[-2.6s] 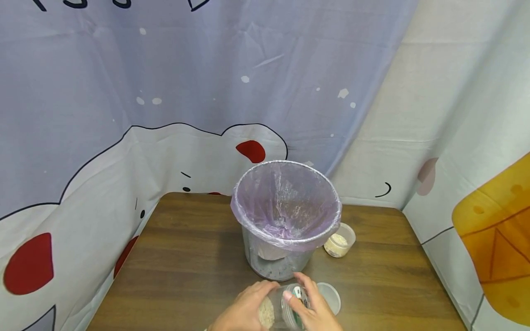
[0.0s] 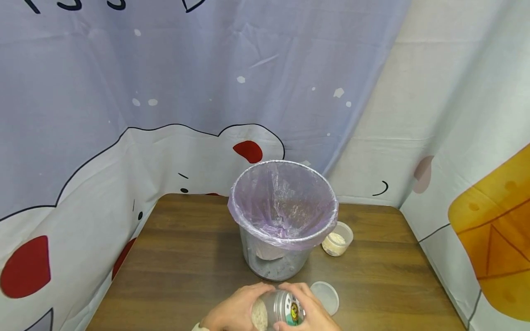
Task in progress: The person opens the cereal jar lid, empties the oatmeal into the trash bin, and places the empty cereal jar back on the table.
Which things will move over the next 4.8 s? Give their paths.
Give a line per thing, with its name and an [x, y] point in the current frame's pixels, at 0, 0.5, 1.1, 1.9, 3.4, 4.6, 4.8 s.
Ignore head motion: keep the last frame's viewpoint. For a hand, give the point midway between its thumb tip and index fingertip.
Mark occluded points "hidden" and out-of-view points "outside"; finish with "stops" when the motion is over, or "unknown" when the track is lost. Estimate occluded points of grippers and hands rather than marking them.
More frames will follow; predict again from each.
jar lid with green cartoon label: [290, 309] [290, 313] [291, 316] [287, 315] [291, 314] [307, 310] [312, 306]
left hand: [273, 307] [271, 310] [270, 313] [268, 313] [267, 312] [263, 305] [261, 304]
right hand: [274, 301] [274, 309] [270, 316] [271, 318] [277, 312] [291, 305] [297, 298]

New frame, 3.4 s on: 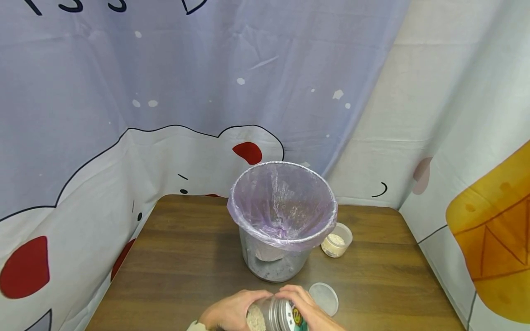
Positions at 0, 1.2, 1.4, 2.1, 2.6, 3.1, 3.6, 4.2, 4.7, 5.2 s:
clear plastic cereal jar: [261, 315] [265, 309] [264, 307] [265, 304] [265, 302] [263, 298] [263, 295] [261, 289] [261, 287] [262, 283]
jar lid with green cartoon label: [291, 315] [306, 310] [312, 307] [324, 301] [335, 298] [342, 298] [346, 300] [350, 301] stops
left hand: [267, 313] [263, 306] [261, 305] [257, 300] [256, 298] [254, 294] [252, 290] [252, 286] [253, 285] [254, 280]
right hand: [276, 313] [291, 306] [297, 299] [309, 294] [320, 292] [327, 292] [333, 295] [337, 296] [339, 298] [338, 301]

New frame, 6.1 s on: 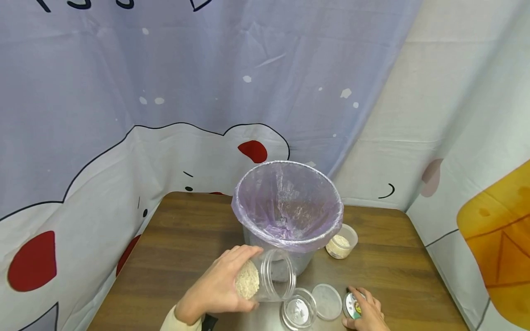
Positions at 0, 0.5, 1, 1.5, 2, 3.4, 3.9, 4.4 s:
clear plastic cereal jar: [265, 277] [263, 271] [261, 266] [260, 263] [258, 257] [252, 236] [250, 229] [248, 219]
left hand: [257, 274] [257, 269] [255, 265] [254, 261] [252, 255] [245, 236] [243, 228] [241, 218]
right hand: [341, 302] [341, 301] [340, 302] [342, 301] [342, 301] [352, 274] [355, 265] [353, 249]

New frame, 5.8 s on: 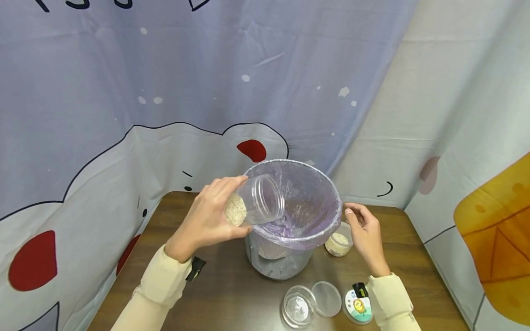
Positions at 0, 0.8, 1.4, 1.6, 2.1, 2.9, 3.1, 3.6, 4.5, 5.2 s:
clear plastic cereal jar: [254, 201] [258, 187] [258, 184] [256, 183] [258, 182] [262, 184] [264, 187] [268, 192] [274, 195] [274, 195]
left hand: [247, 202] [247, 189] [246, 184] [245, 183] [245, 179] [251, 179] [253, 181] [255, 181] [265, 183] [279, 186]
right hand: [342, 207] [332, 184] [325, 184] [326, 186] stops

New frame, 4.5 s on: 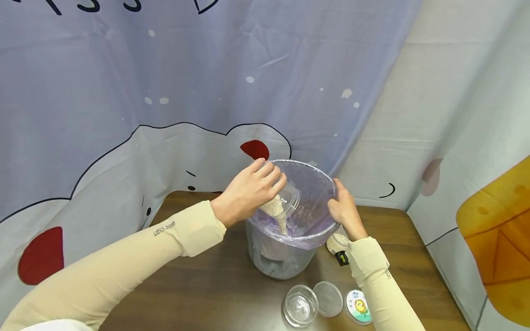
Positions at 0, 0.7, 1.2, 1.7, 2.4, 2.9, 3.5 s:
clear plastic cereal jar: [277, 194] [277, 194] [277, 192] [284, 196] [283, 194] [287, 190] [275, 191]
left hand: [268, 182] [282, 185] [272, 193] [280, 197] [281, 194] [284, 193] [273, 192]

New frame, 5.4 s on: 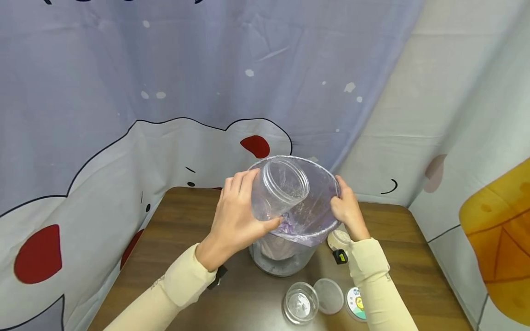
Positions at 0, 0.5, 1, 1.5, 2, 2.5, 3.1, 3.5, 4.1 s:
clear plastic cereal jar: [277, 190] [265, 194] [267, 208] [269, 220] [278, 231] [280, 240] [275, 251] [274, 260] [274, 274]
left hand: [268, 195] [266, 203] [268, 215] [270, 227] [277, 239] [281, 246] [275, 256] [275, 264] [275, 277]

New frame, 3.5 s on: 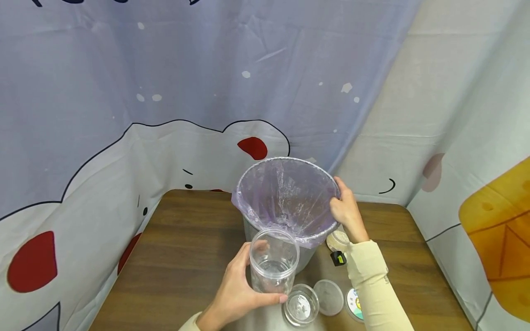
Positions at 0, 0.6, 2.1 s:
clear plastic cereal jar: [273, 263] [274, 277] [268, 293]
left hand: [274, 267] [274, 279] [268, 296]

